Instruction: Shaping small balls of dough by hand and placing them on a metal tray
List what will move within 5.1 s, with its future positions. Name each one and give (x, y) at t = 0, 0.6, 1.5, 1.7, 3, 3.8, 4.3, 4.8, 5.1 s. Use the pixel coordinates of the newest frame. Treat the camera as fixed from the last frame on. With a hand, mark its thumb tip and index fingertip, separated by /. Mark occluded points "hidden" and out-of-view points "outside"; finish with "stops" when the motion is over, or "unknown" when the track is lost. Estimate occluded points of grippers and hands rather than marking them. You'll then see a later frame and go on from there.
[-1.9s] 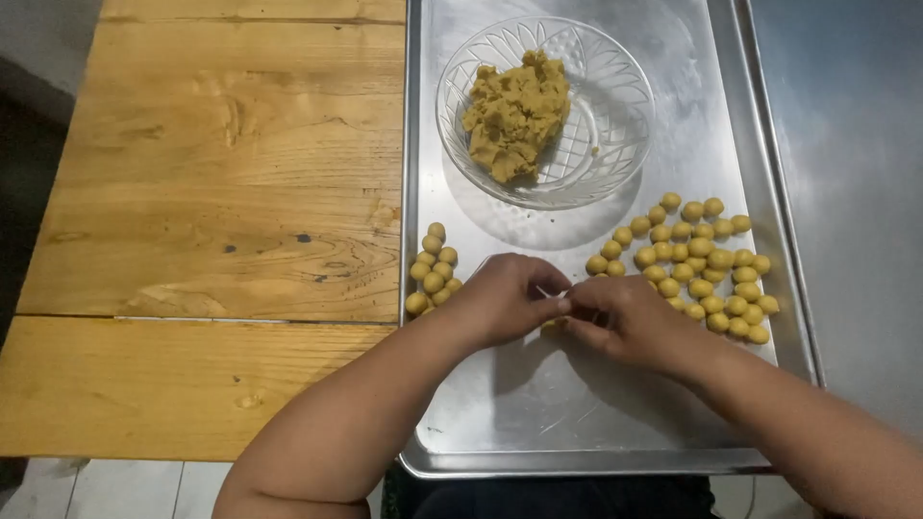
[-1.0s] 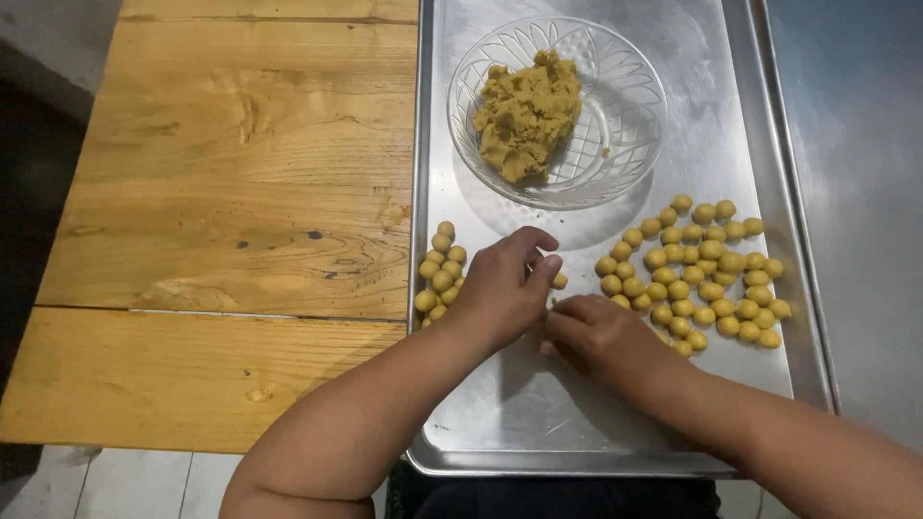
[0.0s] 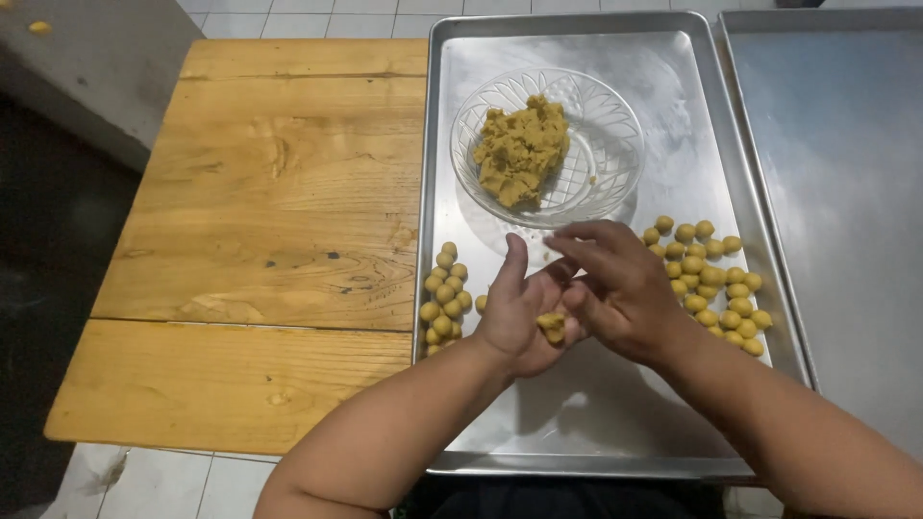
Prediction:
small yellow dough ball: (551, 326) hidden hidden hidden hidden hidden hidden (554, 323) (524, 321)
left hand: (506, 219)/(602, 250) (485, 247)/(578, 241) (481, 252)/(610, 264) (502, 256)/(607, 261) (508, 235)/(625, 263) (517, 239)/(622, 269) (502, 237)/(602, 244) (493, 244)/(587, 254) (486, 227)/(563, 236)
right hand: (562, 297)/(549, 243) (522, 431)/(519, 301) (529, 405)/(550, 267) (517, 385)/(557, 236) (502, 387)/(527, 249) (523, 348)/(568, 213) (507, 385)/(525, 248) (565, 309)/(557, 287) (538, 317)/(529, 311)

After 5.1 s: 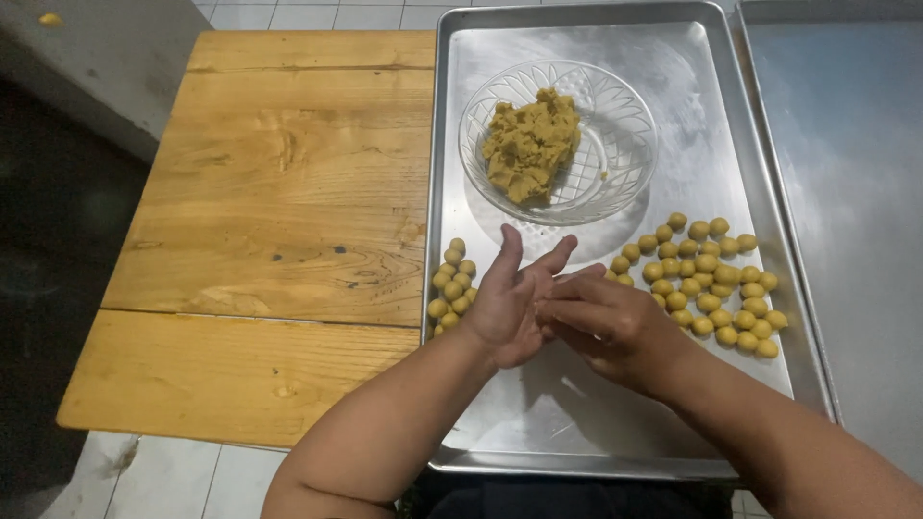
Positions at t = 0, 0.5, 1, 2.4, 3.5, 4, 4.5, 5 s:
small yellow dough ball: (532, 324) (483, 319) (483, 319) hidden hidden hidden hidden hidden
lump of yellow dough: hidden hidden hidden hidden hidden (579, 164) (595, 264) (557, 306)
left hand: (496, 228)/(573, 238) (456, 197)/(489, 187) (504, 220)/(523, 206) (536, 261)/(538, 220) (550, 286)/(552, 231) (551, 287)/(551, 231) (512, 243)/(523, 214) (526, 255)/(528, 225)
right hand: (547, 321)/(538, 314) (518, 306)/(496, 285) (561, 303)/(551, 303) (554, 176)/(544, 126) (548, 206)/(566, 151) (568, 184)/(574, 178) (597, 239)/(576, 246) (568, 229)/(567, 213)

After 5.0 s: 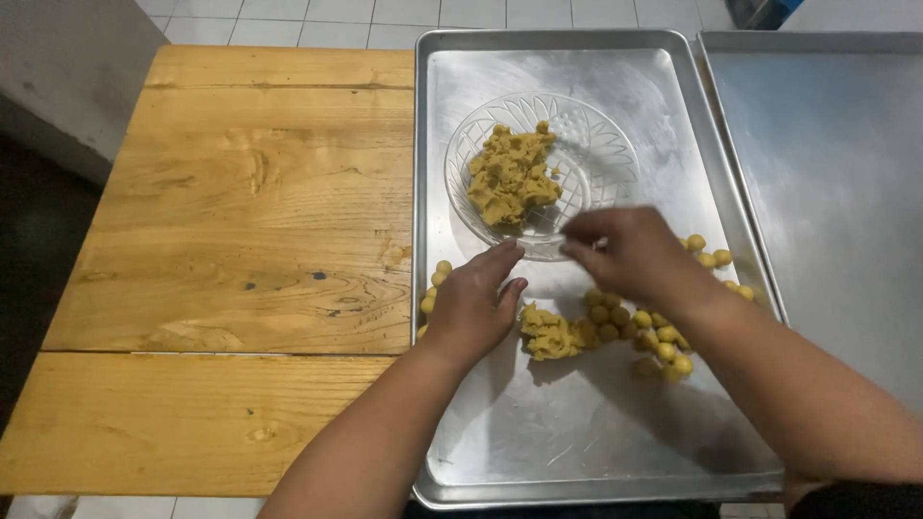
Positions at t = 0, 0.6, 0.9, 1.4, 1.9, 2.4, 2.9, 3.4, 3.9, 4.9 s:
lump of yellow dough: (554, 334) (554, 334) (528, 353) (583, 330) (554, 375) (569, 343) (534, 356) (597, 330) (543, 370) (551, 365)
left hand: (521, 281)/(521, 250) (519, 276)/(518, 253) (517, 267)/(515, 248) (527, 268)/(524, 250) (532, 270)/(526, 250) (531, 276)/(526, 256) (531, 274)/(526, 252) (530, 272)/(525, 252) (532, 276)/(527, 255) (543, 278)/(537, 255)
right hand: (562, 253)/(559, 237) (565, 213)/(564, 202) (513, 384)/(500, 309) (597, 292)/(557, 277) (549, 370)/(555, 317) (544, 381)/(551, 322) (508, 410)/(512, 375) (614, 371)/(595, 283) (543, 404)/(511, 341) (563, 356)/(555, 348)

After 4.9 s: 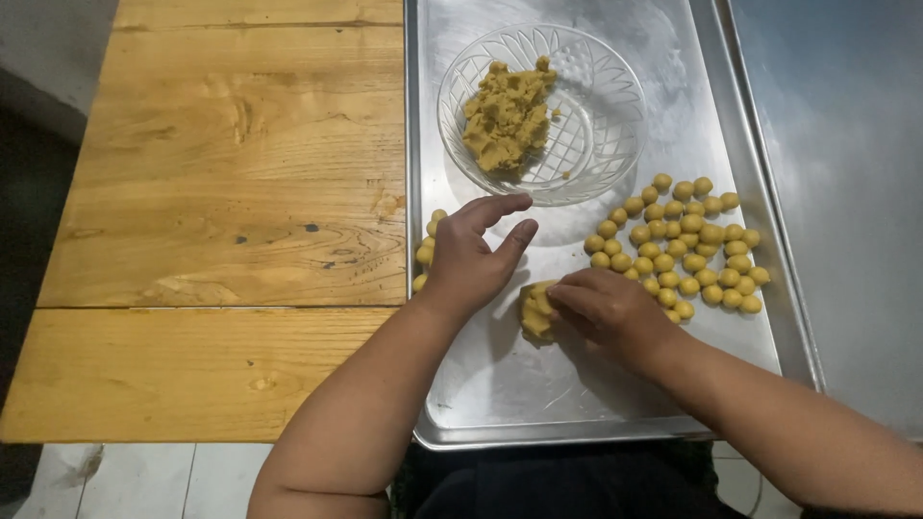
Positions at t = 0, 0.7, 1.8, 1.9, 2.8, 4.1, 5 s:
small yellow dough ball: hidden (563, 280) (524, 254) (521, 252) hidden (528, 277) hidden
left hand: (535, 223)/(529, 200) (547, 203)/(591, 213) (537, 204)/(552, 182) (509, 184)/(551, 173) (495, 203)/(635, 225) (467, 200)/(579, 192) (477, 213)/(551, 204)
right hand: (557, 304)/(549, 296) (565, 282)/(569, 259) (567, 277)/(562, 271) (567, 306)/(554, 296) (532, 286)/(565, 139) (524, 294)/(527, 282) (502, 414)/(503, 282)

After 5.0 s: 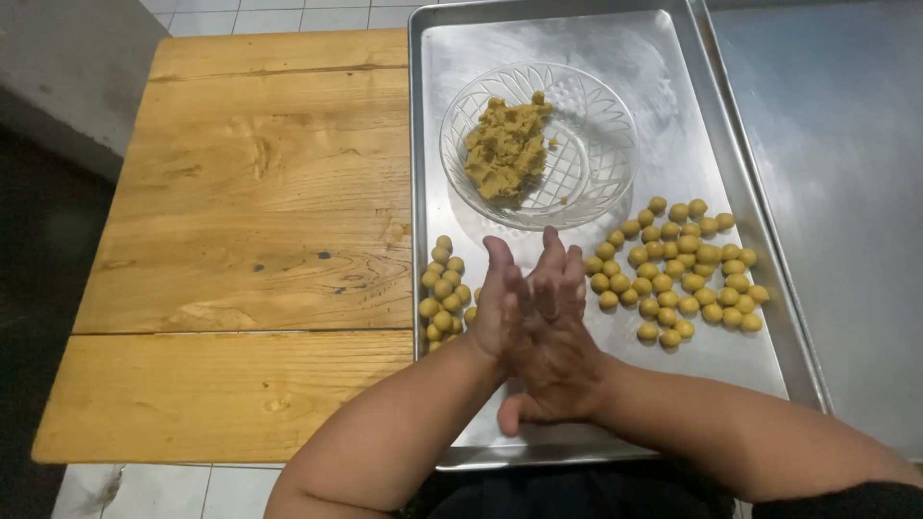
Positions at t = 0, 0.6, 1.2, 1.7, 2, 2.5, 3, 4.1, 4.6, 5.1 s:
small yellow dough ball: hidden hidden hidden hidden hidden hidden hidden (553, 307) (533, 299) (515, 292)
left hand: (483, 239)/(553, 231) (497, 251)/(612, 241) (485, 413)/(530, 242) (482, 304)/(575, 217) (489, 226)/(611, 261) (495, 216)/(553, 272) (490, 213)/(537, 255) (522, 222)/(555, 234) (555, 255)/(572, 239) (474, 212)/(557, 218)
right hand: (507, 433)/(507, 304) (560, 317)/(615, 191) (523, 373)/(565, 233) (488, 429)/(514, 283) (629, 294)/(586, 202) (566, 334)/(557, 304) (568, 339)/(563, 328) (555, 319)/(535, 303) (551, 296)/(566, 283) (546, 340)/(542, 335)

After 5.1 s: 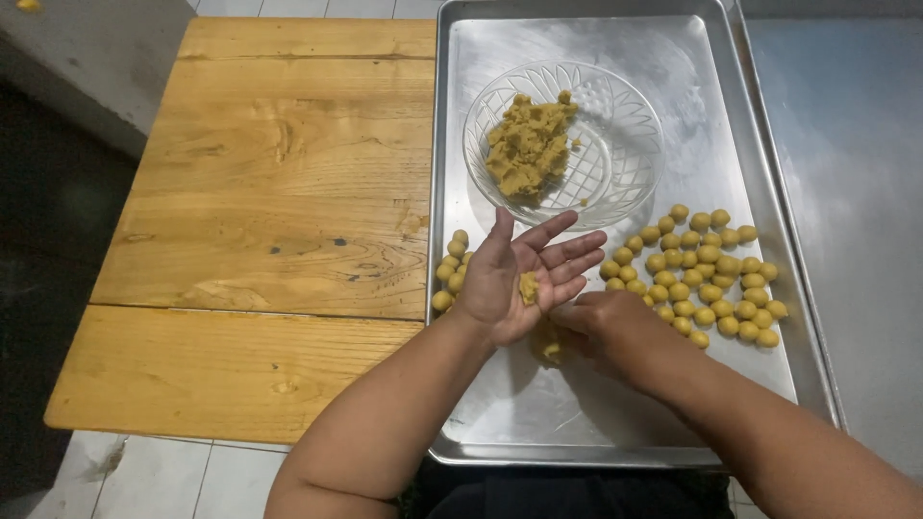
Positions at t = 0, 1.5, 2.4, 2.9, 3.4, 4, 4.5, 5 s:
small yellow dough ball: (529, 288) hidden (562, 324) hidden hidden hidden hidden hidden
left hand: (492, 205)/(575, 216) (486, 236)/(567, 250) (465, 238)/(600, 227) (480, 240)/(616, 243) (465, 305)/(567, 217) (504, 407)/(529, 254) (500, 222)/(589, 241) (484, 228)/(572, 242)
right hand: (557, 339)/(553, 334) (512, 407)/(511, 272) (529, 327)/(578, 222) (550, 334)/(597, 205) (558, 314)/(607, 188) (527, 373)/(568, 234) (506, 389)/(526, 252) (542, 331)/(523, 296)

